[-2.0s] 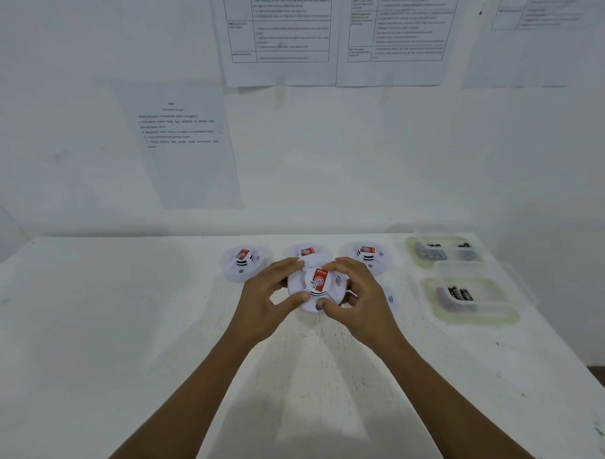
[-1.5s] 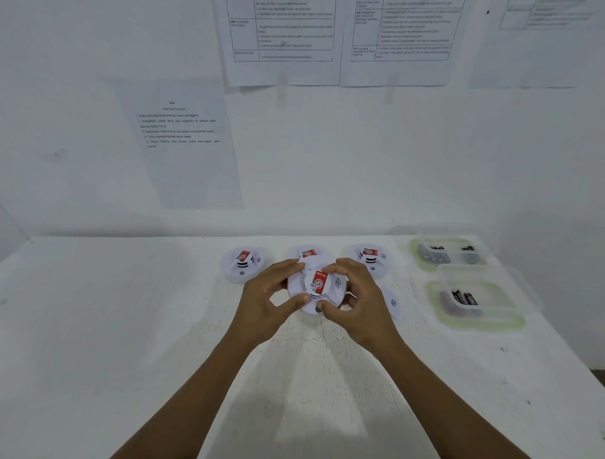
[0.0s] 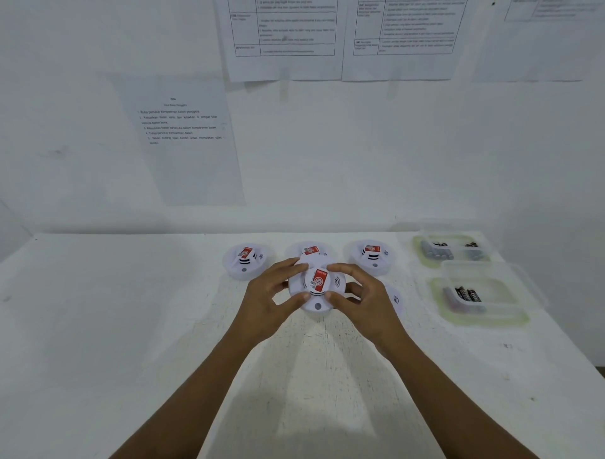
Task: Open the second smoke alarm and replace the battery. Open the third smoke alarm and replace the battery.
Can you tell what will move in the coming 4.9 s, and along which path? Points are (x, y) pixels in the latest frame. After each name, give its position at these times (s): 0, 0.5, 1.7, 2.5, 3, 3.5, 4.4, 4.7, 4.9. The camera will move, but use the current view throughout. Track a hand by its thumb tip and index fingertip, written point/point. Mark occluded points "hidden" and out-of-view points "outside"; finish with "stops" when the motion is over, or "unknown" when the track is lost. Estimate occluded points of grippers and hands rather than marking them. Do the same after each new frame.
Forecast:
white round smoke alarm: (318, 284) (313, 286) (304, 290) (295, 310) (295, 301) (298, 308) stops
white round smoke alarm: (246, 260) (246, 260) (246, 260) (246, 260) (246, 260) (251, 260) (336, 262) (343, 263) (343, 270)
left hand: (308, 292)/(305, 263) (305, 294)/(300, 265) (297, 297)/(290, 268) (293, 314)/(289, 286) (279, 291)/(262, 263) (266, 278)/(241, 244) (347, 292)/(325, 237) (345, 293)/(333, 237) (353, 302)/(338, 248)
right hand: (325, 290)/(329, 267) (320, 292)/(325, 268) (311, 296)/(315, 272) (302, 317)/(305, 293) (301, 305)/(309, 282) (303, 300)/(310, 278) (352, 269)/(363, 243) (356, 268)/(359, 245) (340, 278)/(352, 249)

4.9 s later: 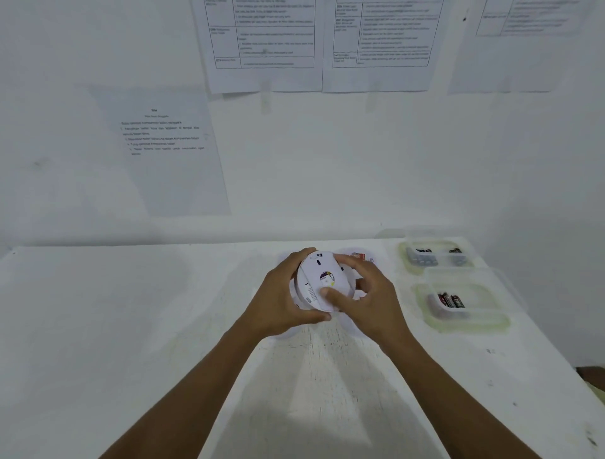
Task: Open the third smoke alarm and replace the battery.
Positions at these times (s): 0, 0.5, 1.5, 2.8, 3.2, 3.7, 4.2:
white round smoke alarm: (323, 280) (294, 281) (183, 283) (399, 296) (442, 309) (445, 292) (454, 286)
white alarm cover plate: (327, 278) (303, 277) (249, 269) (253, 273) stops
blue and gold battery: hidden hidden (186, 270) (400, 272) (441, 285) (443, 275) (472, 301)
blue and gold battery: hidden hidden (187, 276) hidden hidden hidden (446, 278)
left hand: (334, 312)/(319, 257) (304, 309)/(293, 255) (204, 315)/(190, 263) (407, 329)/(390, 261) (442, 337)/(424, 276) (445, 325)/(425, 264) (451, 320)/(430, 263)
right hand: (321, 288)/(334, 258) (293, 297)/(302, 253) (254, 258)/(253, 256) (393, 276)/(410, 272) (427, 286)/(450, 283) (442, 273)/(435, 267) (466, 284)/(469, 285)

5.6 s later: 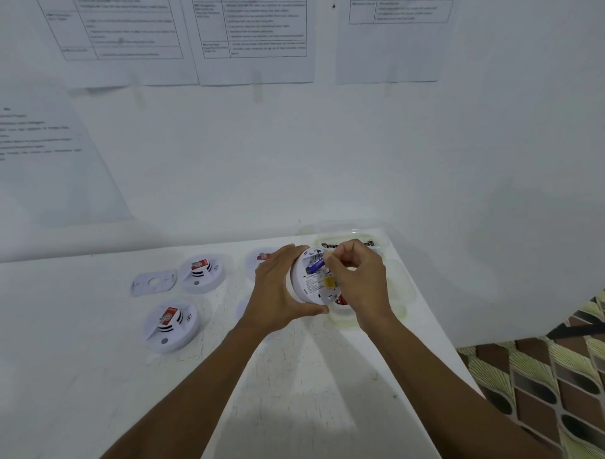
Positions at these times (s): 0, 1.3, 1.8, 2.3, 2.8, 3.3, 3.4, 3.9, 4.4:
white round smoke alarm: (315, 277) (307, 257) (301, 250) (301, 250) (293, 248) (298, 248) (298, 246) (295, 246) (307, 254)
blue and gold battery: (317, 266) (371, 296) stops
black battery: hidden hidden (344, 244) (314, 240) (295, 243) (296, 241) (297, 239) (295, 238) (307, 247)
black battery: hidden hidden hidden hidden hidden hidden hidden (339, 243) (310, 235)
left hand: (327, 299)/(311, 256) (320, 285)/(303, 234) (314, 274)/(297, 227) (317, 276)/(298, 226) (309, 271)/(291, 221) (310, 274)/(291, 225) (310, 271)/(291, 224) (307, 268)/(290, 226) (323, 277)/(303, 230)
right hand: (328, 256)/(332, 259) (348, 240)/(346, 241) (345, 241)/(342, 240) (323, 232)/(325, 234) (311, 242)/(305, 239) (342, 230)/(339, 228) (342, 240)/(341, 238) (338, 237)/(337, 234) (313, 236)/(314, 227)

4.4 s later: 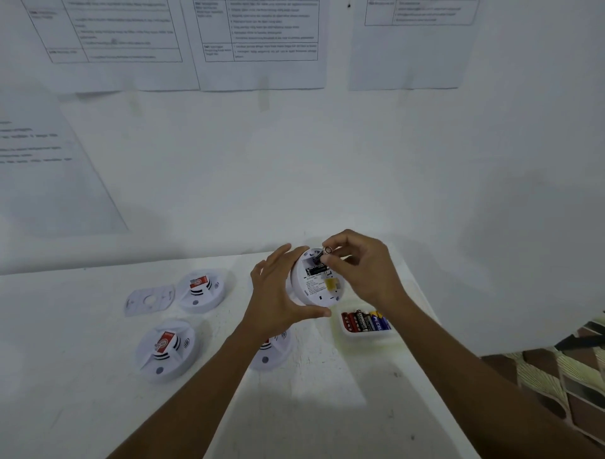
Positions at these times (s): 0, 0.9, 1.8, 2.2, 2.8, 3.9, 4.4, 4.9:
white round smoke alarm: (317, 277) (324, 315) (60, 344) (6, 337) (58, 317) (148, 317) (143, 319) (149, 316)
white alarm cover plate: (149, 301) (149, 301) (142, 302) (139, 302) (108, 289) (157, 314) (159, 311) (162, 309)
black battery: (317, 270) (320, 306) (61, 332) (5, 325) (57, 307) hidden hidden hidden
black battery: (320, 257) (317, 293) (58, 322) (4, 318) (56, 298) hidden hidden hidden
left hand: (334, 305)/(312, 250) (338, 355)/(317, 282) (62, 392)/(63, 308) (18, 380)/(6, 304) (70, 350)/(62, 283) (153, 348)/(157, 289) (144, 360)/(151, 283) (168, 352)/(152, 279)
right hand: (324, 258)/(324, 249) (316, 289)/(325, 284) (147, 304)/(143, 301) (144, 316)/(131, 278) (116, 279)/(122, 253) (135, 325)/(161, 292) (138, 308)/(171, 293) (144, 302)/(174, 291)

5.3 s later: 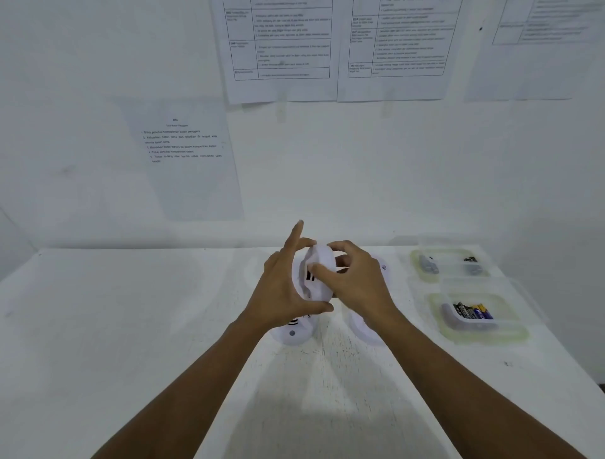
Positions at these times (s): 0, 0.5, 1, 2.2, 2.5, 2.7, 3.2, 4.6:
white round smoke alarm: (316, 273) (331, 273) (327, 264) (337, 261) stops
left hand: (336, 293)/(309, 230) (329, 302)/(318, 244) (343, 287)/(318, 245) (328, 267)/(325, 240) stops
right hand: (311, 260)/(325, 245) (350, 257)/(343, 246) (346, 269)/(346, 243) (336, 276)/(348, 244) (336, 276)/(348, 245) (337, 276)/(349, 244) (348, 270)/(349, 247) (349, 267)/(349, 244)

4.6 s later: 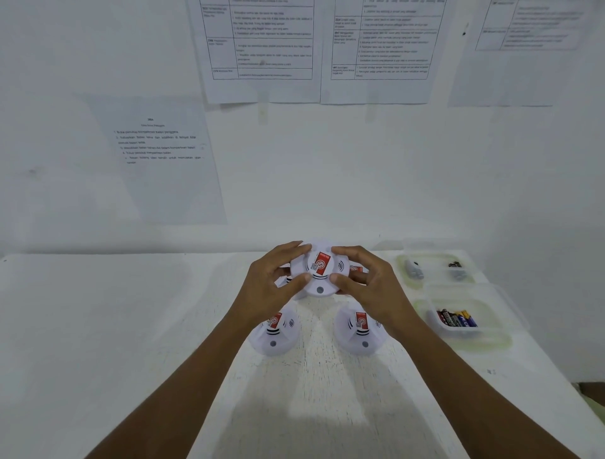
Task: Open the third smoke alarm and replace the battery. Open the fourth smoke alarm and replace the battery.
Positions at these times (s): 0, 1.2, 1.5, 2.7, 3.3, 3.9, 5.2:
white round smoke alarm: (320, 269) (289, 278) (283, 277) (240, 285) (227, 280) stops
white round smoke alarm: hidden hidden hidden (289, 276) (289, 276) (298, 254) (316, 277)
left hand: (309, 273)/(308, 245) (273, 290)/(272, 257) (267, 287)/(264, 255) (222, 277)/(210, 258) (280, 288)/(274, 250) (293, 253)/(282, 229) (319, 309)/(309, 251)
right hand: (331, 276)/(331, 252) (291, 289)/(294, 261) (283, 286)/(287, 259) (232, 280)/(242, 256) (302, 271)/(302, 259) (309, 267)/(311, 246) (315, 286)/(325, 254)

